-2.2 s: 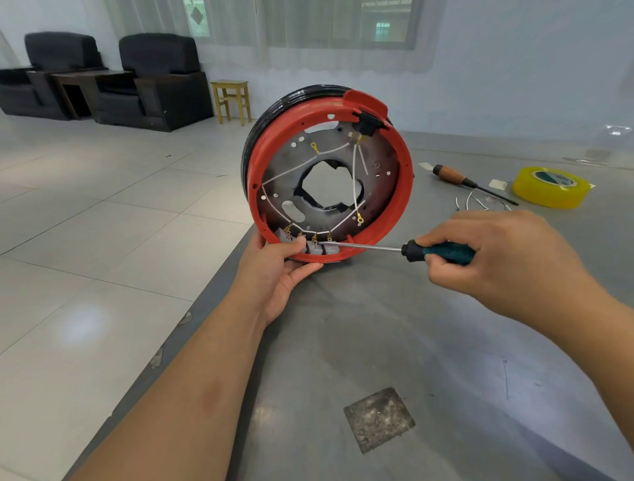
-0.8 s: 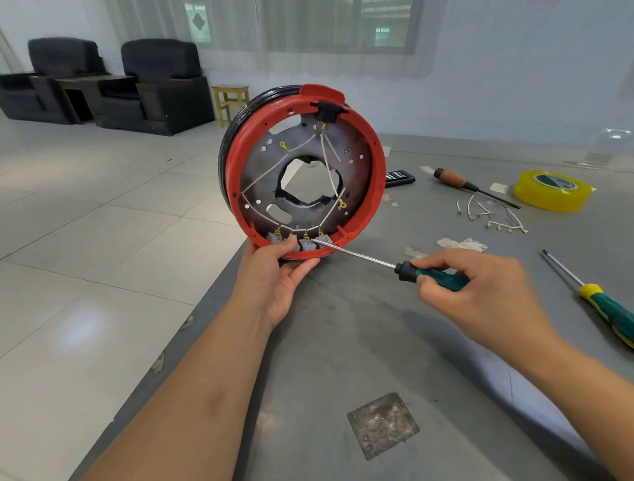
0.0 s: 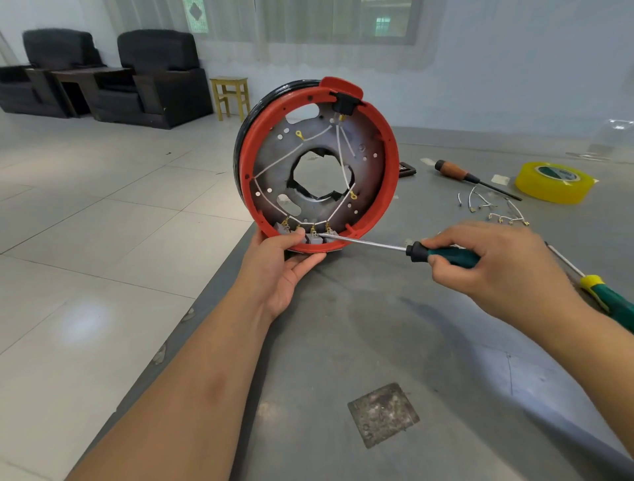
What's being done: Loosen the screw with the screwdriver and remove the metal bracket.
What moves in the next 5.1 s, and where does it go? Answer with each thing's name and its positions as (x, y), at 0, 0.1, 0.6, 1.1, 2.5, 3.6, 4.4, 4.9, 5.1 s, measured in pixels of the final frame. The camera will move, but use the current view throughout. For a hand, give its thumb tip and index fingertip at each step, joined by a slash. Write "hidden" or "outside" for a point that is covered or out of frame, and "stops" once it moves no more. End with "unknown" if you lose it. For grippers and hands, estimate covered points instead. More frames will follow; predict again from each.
red and black round appliance base: (317, 165) (313, 164) (296, 161) (304, 164) (328, 172) (330, 175) stops
teal and black screwdriver: (411, 251) (408, 253) (397, 259) (398, 259) (404, 206) (397, 204) (398, 208) (397, 220) (396, 224)
left hand: (305, 238)/(297, 221) (303, 238)/(296, 223) (301, 235)/(285, 222) (294, 236)/(282, 224) (303, 231)/(285, 213) (305, 230)/(285, 213) (313, 235)/(281, 214) (322, 251)/(283, 214) (322, 249)/(282, 214)
right hand: (435, 260)/(425, 249) (434, 264)/(423, 250) (421, 270)/(412, 258) (425, 272)/(412, 256) (423, 199)/(410, 196) (413, 194)/(400, 191) (409, 200)/(398, 197) (413, 211)/(399, 208) (411, 213)/(398, 212)

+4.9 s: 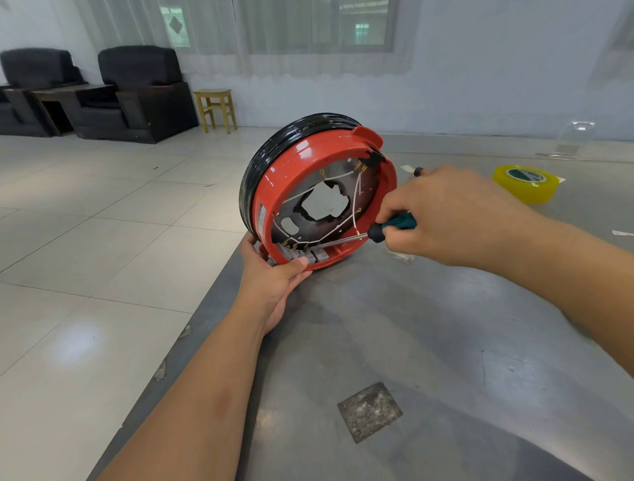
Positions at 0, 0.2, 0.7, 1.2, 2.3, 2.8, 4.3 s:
red and black round appliance base: (317, 191) (316, 191) (309, 189) (306, 188) (294, 185) (295, 185) (289, 184)
teal and black screwdriver: (372, 234) (372, 238) (365, 248) (361, 253) (386, 252) (389, 255) (373, 289)
white wire with brass terminals: (305, 243) (305, 242) (302, 240) (301, 240) (297, 236) stops
left hand: (309, 263)/(271, 230) (309, 261)/(270, 230) (306, 259)/(269, 233) (305, 258)/(270, 234) (301, 255)/(280, 234) (299, 258)/(287, 240) (295, 256)/(274, 235)
right hand: (385, 225)/(374, 222) (384, 228)/(373, 226) (381, 242)/(376, 241) (368, 253)/(372, 246) (408, 256)/(395, 247) (415, 266)/(400, 249) (392, 302)/(381, 291)

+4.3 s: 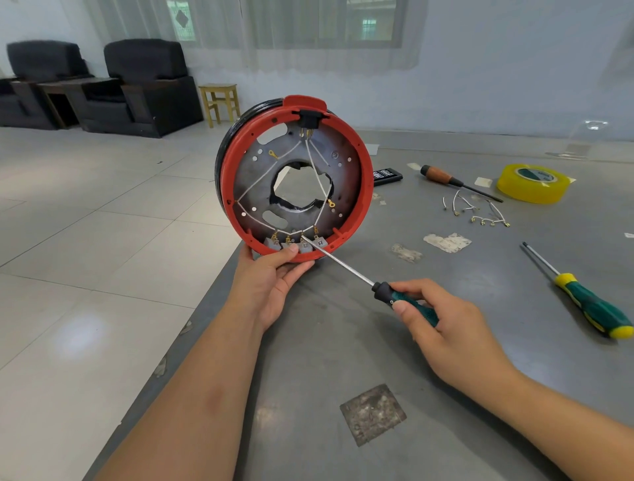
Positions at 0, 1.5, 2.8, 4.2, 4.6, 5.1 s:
red and black round appliance base: (294, 180) (321, 193) (291, 185) (286, 185) (276, 185) (276, 183)
teal and black screwdriver: (378, 289) (400, 274) (380, 299) (385, 288) (374, 296) (372, 298)
white wire with brass terminals: (299, 232) (316, 249) (294, 241) (292, 240) (280, 242) (283, 242)
left hand: (299, 253)/(278, 231) (285, 248)/(279, 230) (275, 252)/(267, 238) (273, 254)/(267, 241) (275, 255)/(275, 247) (280, 255)/(282, 248)
right hand: (398, 303)/(387, 290) (427, 284)/(415, 268) (401, 319)/(396, 301) (404, 307)/(395, 280) (384, 317)/(378, 296) (381, 316)/(374, 301)

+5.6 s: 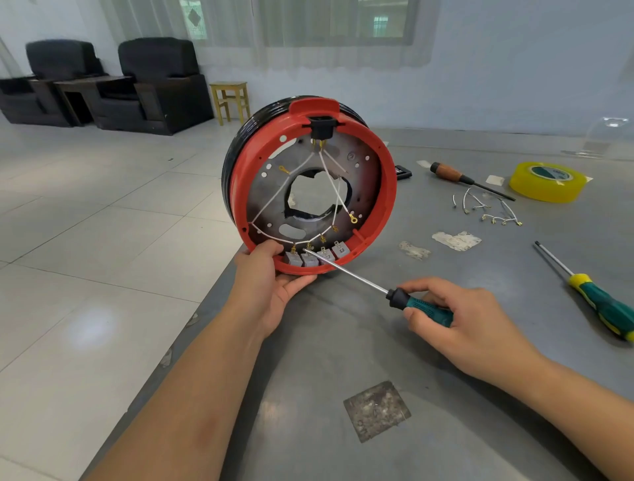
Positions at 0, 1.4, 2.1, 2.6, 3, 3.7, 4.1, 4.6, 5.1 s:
red and black round appliance base: (309, 185) (309, 190) (308, 190) (308, 191) (305, 191) (293, 186) (282, 183) (277, 183) (284, 187)
teal and black screwdriver: (392, 296) (399, 290) (392, 274) (384, 265) (381, 295) (370, 312) (364, 312) (363, 307) (448, 252)
white wire with brass terminals: (301, 242) (303, 246) (301, 247) (301, 247) (299, 247) (296, 240) (288, 236) (300, 240) (302, 245)
left hand: (283, 250)/(277, 240) (274, 262)/(282, 257) (275, 264)/(276, 255) (276, 263)/(276, 256) (277, 262)/(277, 258) (274, 259)/(268, 256) (273, 258)/(272, 258) (272, 256)/(274, 255) (276, 257)/(279, 253)
right hand: (407, 314)/(398, 296) (419, 306)/(404, 289) (411, 283)/(396, 273) (404, 270)/(388, 263) (397, 308)/(384, 287) (381, 334)/(373, 301) (379, 341)/(375, 309) (376, 326)/(369, 306) (458, 274)/(455, 249)

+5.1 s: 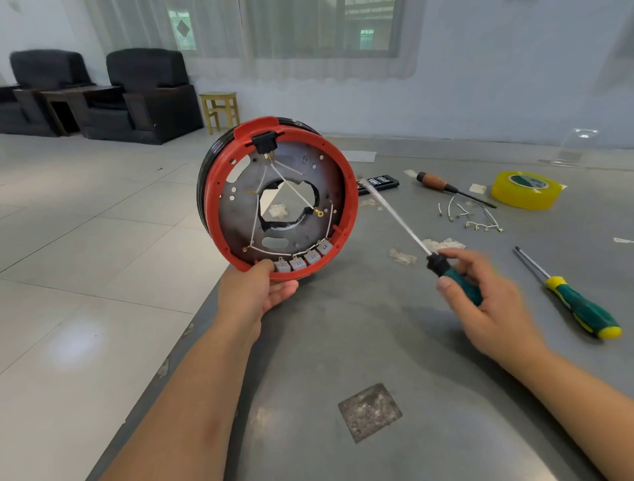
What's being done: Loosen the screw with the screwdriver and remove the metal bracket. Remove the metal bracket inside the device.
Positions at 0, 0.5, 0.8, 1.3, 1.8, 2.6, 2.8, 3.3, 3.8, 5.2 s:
red and black round appliance base: (277, 198) (321, 209) (334, 213) (347, 209) (347, 249) (347, 292) (349, 293) (344, 293) (345, 294) (341, 280)
teal and black screwdriver: (434, 259) (482, 264) (478, 269) stops
white wire with brass terminals: (295, 254) (333, 267) (346, 270) (352, 268) (400, 269) (391, 269) (391, 269) (368, 236) (391, 210) (380, 202)
left hand: (271, 267)/(273, 262) (299, 266)/(306, 280) (315, 265)/(322, 280) (332, 257)/(335, 288) (264, 216)/(266, 226) (288, 255)/(290, 232) (364, 288)/(374, 280) (345, 243)/(359, 251) (357, 265)/(372, 267) (413, 319)/(353, 294)
right hand: (443, 280)/(440, 256) (487, 271)/(498, 274) (482, 278)/(496, 275) (383, 250)/(382, 245) (405, 226)/(399, 243) (406, 230)/(392, 258) (416, 228)/(393, 252) (408, 233)/(400, 234) (388, 212)/(372, 229) (398, 217)/(396, 210)

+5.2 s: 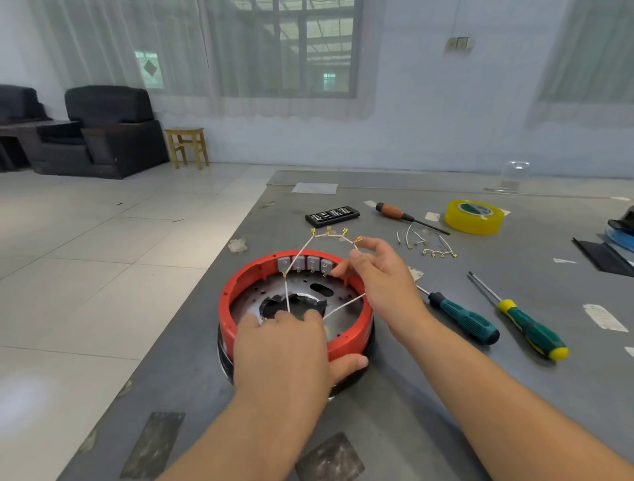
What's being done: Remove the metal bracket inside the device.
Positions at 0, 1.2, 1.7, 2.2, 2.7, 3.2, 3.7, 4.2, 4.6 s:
red and black round appliance base: (296, 319) (313, 345) stops
white wire with brass terminals: (335, 235) (346, 253) (368, 250) (379, 261) (385, 252) (398, 255) (393, 255) (386, 254) (384, 254)
left hand: (371, 356)/(310, 332) (309, 226)/(320, 230) (318, 252)/(320, 242) (358, 305)/(355, 310) (345, 291)/(350, 296) (345, 296)/(359, 299) (342, 300)/(354, 305) stops
right hand: (352, 249)/(351, 242) (353, 261)/(344, 266) (365, 264)/(355, 254) (371, 267)/(363, 260) (372, 275)/(373, 261) (404, 233)/(378, 243) (404, 236)/(388, 229) (387, 232)/(388, 229) (386, 229)/(385, 225)

